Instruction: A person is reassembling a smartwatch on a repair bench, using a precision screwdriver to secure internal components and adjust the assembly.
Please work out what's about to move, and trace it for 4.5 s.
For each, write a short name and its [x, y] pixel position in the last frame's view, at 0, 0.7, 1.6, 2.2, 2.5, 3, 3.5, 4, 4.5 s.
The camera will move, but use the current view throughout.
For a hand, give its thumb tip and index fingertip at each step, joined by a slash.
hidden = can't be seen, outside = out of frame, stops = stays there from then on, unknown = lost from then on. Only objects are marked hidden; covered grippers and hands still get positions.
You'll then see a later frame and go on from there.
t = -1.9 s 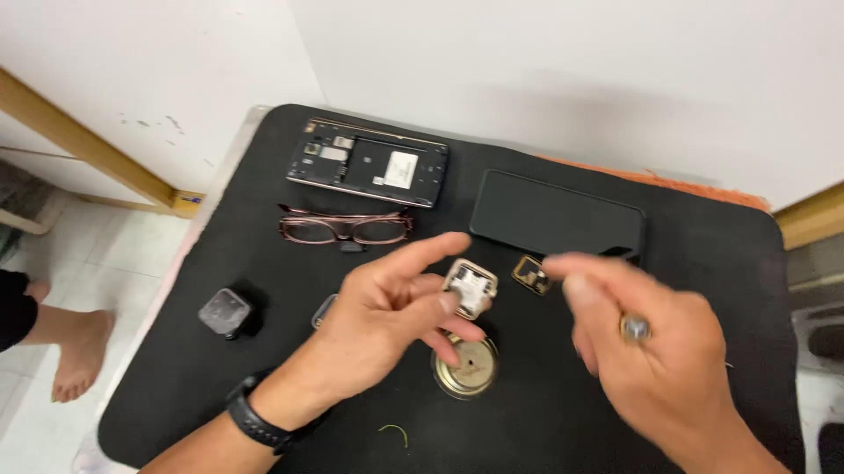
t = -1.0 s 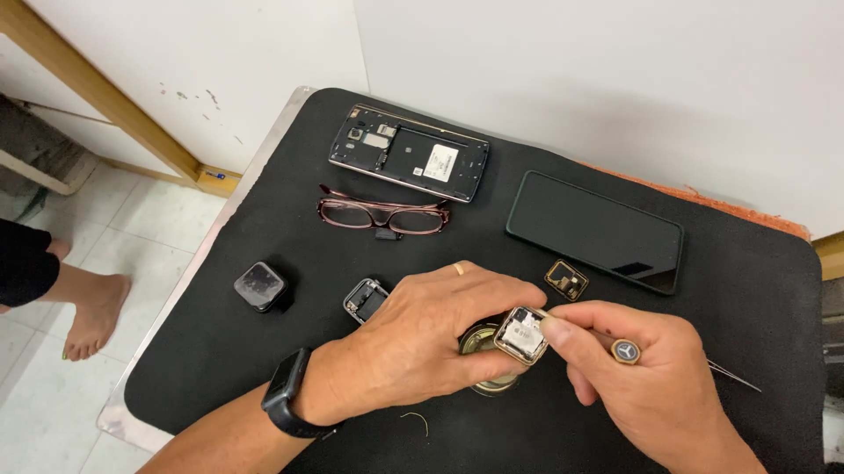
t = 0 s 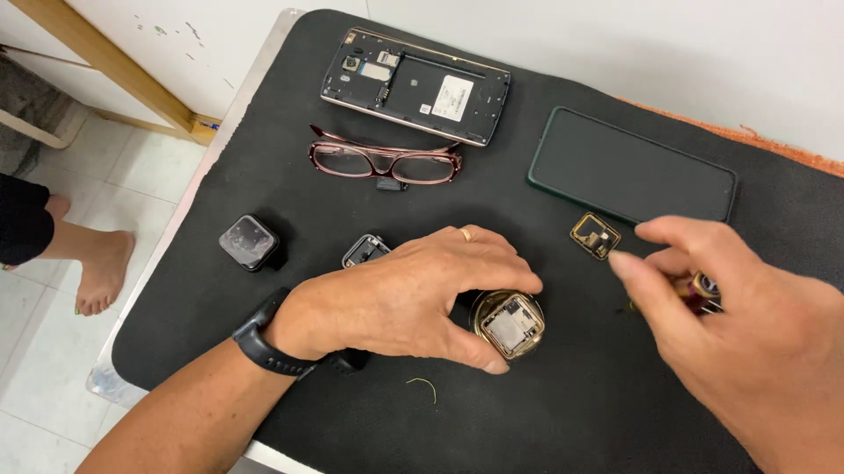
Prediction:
gold precision screwdriver: [692, 287] [686, 282] [703, 360] [661, 349] [639, 346] [630, 348] [630, 348] [612, 358] [622, 352]
left hand: [496, 373]/[537, 300] [503, 363]/[536, 306] [515, 352]/[544, 307] [506, 360]/[533, 300] [512, 365]/[526, 315] [516, 368]/[525, 320] [518, 367]/[523, 320] [523, 364]/[517, 322] [518, 363]/[506, 325]
right hand: [636, 245]/[655, 232] [648, 280]/[665, 219] [641, 335]/[709, 336] [612, 326]/[650, 332] [591, 334]/[611, 333] [585, 333]/[584, 326] [583, 330]/[589, 323] [567, 350]/[618, 382] [605, 345]/[599, 345]

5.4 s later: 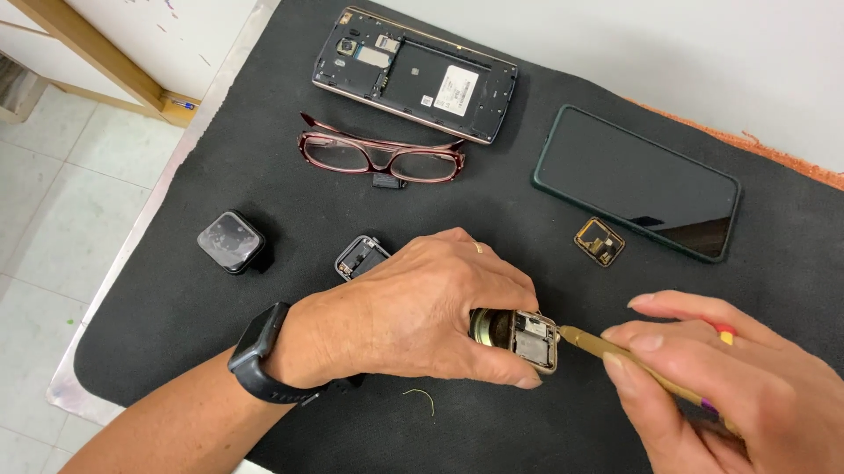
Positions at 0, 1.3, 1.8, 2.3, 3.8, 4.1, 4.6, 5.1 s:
gold precision screwdriver: [642, 370] [593, 370] [592, 373] [601, 361] [608, 365] [612, 364] [608, 362] [579, 347]
left hand: [542, 379]/[517, 346] [543, 379]/[517, 344] [540, 382]/[492, 337] [537, 380]/[477, 339] [538, 377]/[478, 340] [537, 378]/[478, 338] [536, 377]/[487, 343] [542, 374]/[488, 344]
right hand: [616, 346]/[603, 351] [581, 379]/[630, 419] [607, 399]/[591, 403] [607, 368]/[627, 390] [598, 359]/[604, 377] [602, 366]/[594, 365] [599, 357]/[589, 352] [586, 375]/[601, 374]

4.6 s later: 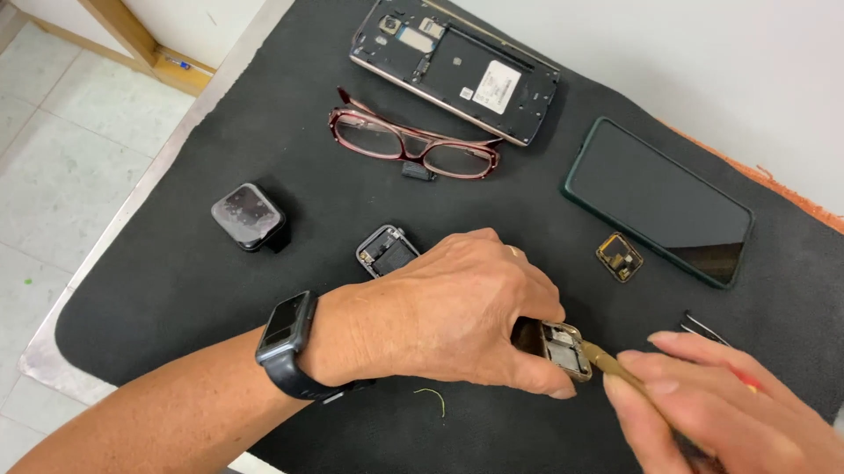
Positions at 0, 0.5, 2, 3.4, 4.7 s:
gold precision screwdriver: [629, 381] [601, 364] hidden [589, 360] [594, 359]
left hand: [567, 392]/[513, 352] [575, 389]/[520, 353] [585, 400]/[579, 348] [586, 398]/[552, 365] [571, 398]/[536, 357]
right hand: [621, 375]/[610, 369] [608, 392]/[620, 392] [624, 386]/[600, 398] [598, 388]/[598, 381] [607, 387]/[591, 363]

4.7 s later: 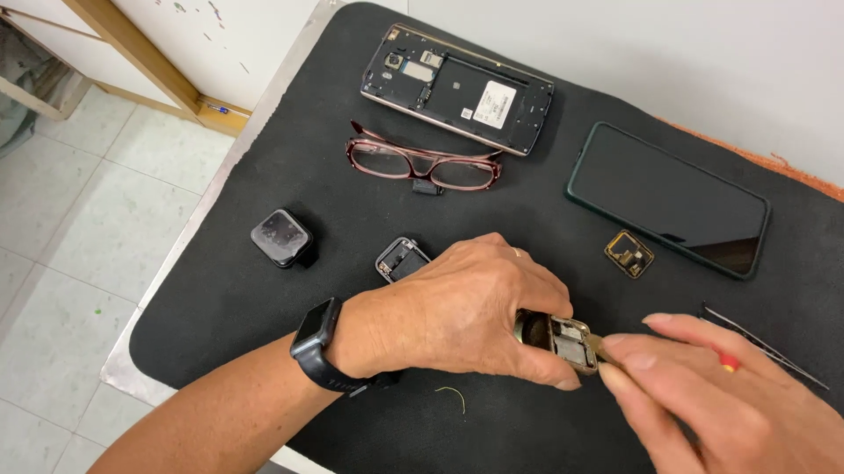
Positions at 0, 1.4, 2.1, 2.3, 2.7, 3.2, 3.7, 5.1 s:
open gold smartwatch body: [572, 344] [574, 342] [574, 343] [573, 342] [574, 343] [572, 341] [572, 342] [567, 327]
gold precision screwdriver: [603, 350] [598, 347] [604, 350] [627, 365] [659, 373] [630, 364] [632, 365] hidden
left hand: [574, 384]/[541, 349] [576, 383]/[544, 345] [578, 380]/[541, 346] [574, 381]/[541, 345] [576, 385]/[549, 337] [572, 382]/[546, 339] [577, 385]/[534, 344] [574, 373]/[524, 338]
right hand: [616, 377]/[600, 354] [651, 378]/[605, 379] [622, 382]/[609, 363] [610, 368]/[631, 356] [626, 375]/[623, 332] [633, 373]/[642, 371] [627, 369]/[641, 368] [594, 390]/[585, 386]

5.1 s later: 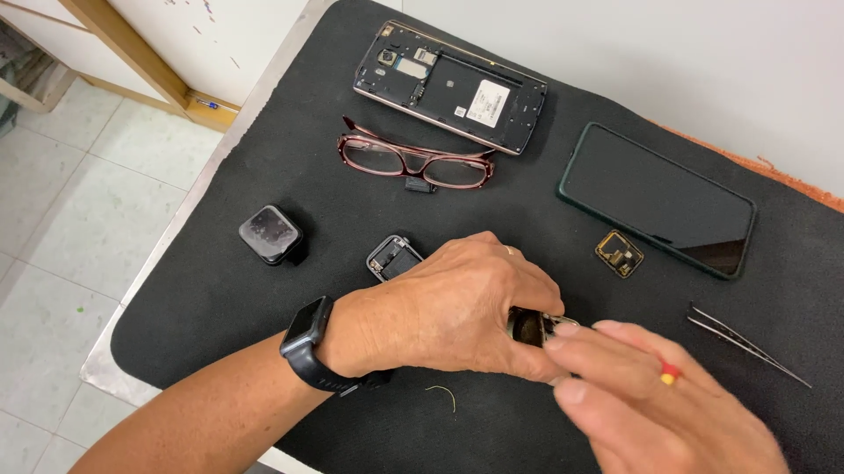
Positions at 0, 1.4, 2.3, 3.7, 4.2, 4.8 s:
left hand: [564, 372]/[515, 337] [565, 375]/[508, 340] [560, 371]/[529, 341] [565, 377]/[541, 340] [567, 380]/[521, 343] [566, 381]/[529, 340]
right hand: [584, 389]/[575, 385] [601, 356]/[583, 364] [596, 381]/[570, 372] [585, 379]/[562, 373] [601, 361]/[595, 354] [626, 370]/[584, 370]

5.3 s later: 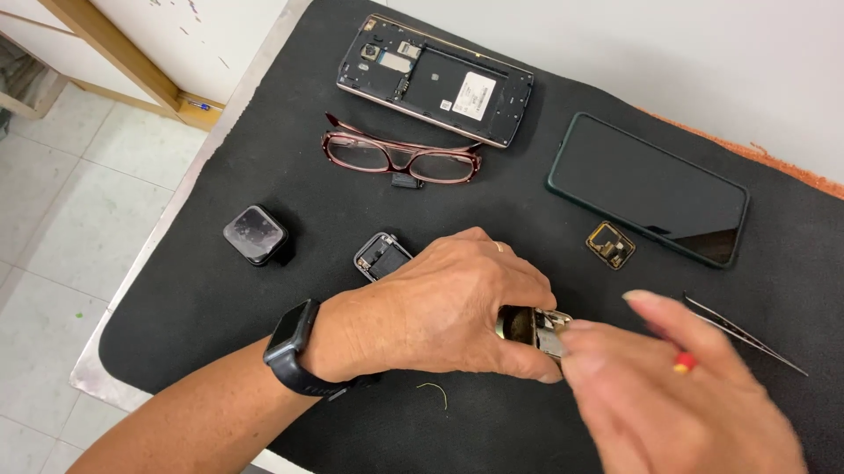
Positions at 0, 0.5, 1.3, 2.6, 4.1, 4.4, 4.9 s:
open gold smartwatch body: [550, 332] [547, 324] [548, 325] [559, 320] [570, 331] stops
gold precision screwdriver: hidden hidden hidden [694, 342] [674, 370] stops
left hand: [555, 371]/[509, 335] [554, 370]/[503, 339] [556, 373]/[508, 340] [534, 344]/[580, 293] [548, 321]/[572, 316] stops
right hand: [610, 363]/[573, 350] [554, 387]/[563, 364] [560, 373]/[565, 362] [647, 305]/[694, 263] [622, 327]/[667, 300] [624, 328]/[668, 296] [616, 335]/[664, 302]

